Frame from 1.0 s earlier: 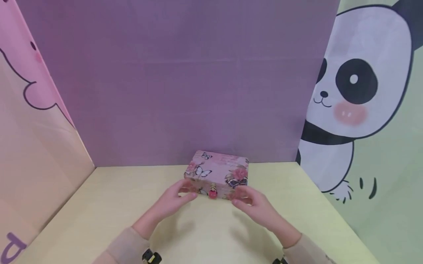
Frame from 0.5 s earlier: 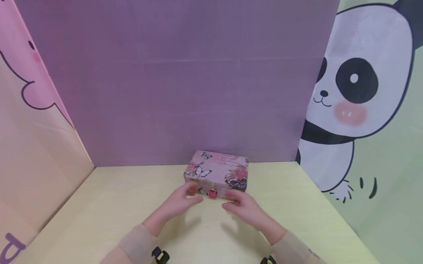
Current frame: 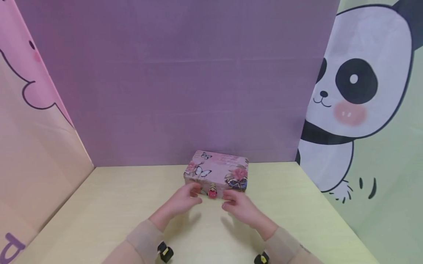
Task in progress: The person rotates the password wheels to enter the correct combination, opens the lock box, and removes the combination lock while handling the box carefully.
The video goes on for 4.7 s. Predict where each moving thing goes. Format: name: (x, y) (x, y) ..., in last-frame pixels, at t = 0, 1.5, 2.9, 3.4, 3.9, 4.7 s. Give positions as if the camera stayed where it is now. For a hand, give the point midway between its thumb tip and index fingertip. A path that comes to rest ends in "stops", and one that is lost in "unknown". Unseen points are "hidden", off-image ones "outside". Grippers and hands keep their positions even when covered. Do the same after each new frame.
left hand: (203, 193) (208, 198) stops
right hand: (223, 199) (218, 202) (216, 201) (218, 198) (214, 199) (211, 197)

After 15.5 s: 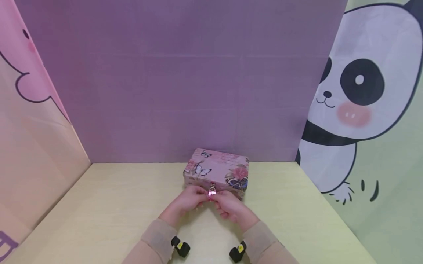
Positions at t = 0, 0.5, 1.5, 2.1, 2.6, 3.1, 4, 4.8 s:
right hand: (210, 198) (210, 198) (211, 197) (211, 197) (212, 196) (218, 195) (220, 198) (211, 197)

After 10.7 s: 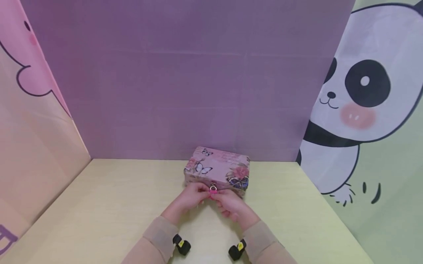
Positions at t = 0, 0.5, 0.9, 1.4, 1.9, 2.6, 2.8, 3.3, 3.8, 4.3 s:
right hand: (211, 196) (211, 196) (211, 196) (212, 197) (220, 197) (220, 197) (220, 197) (215, 197) stops

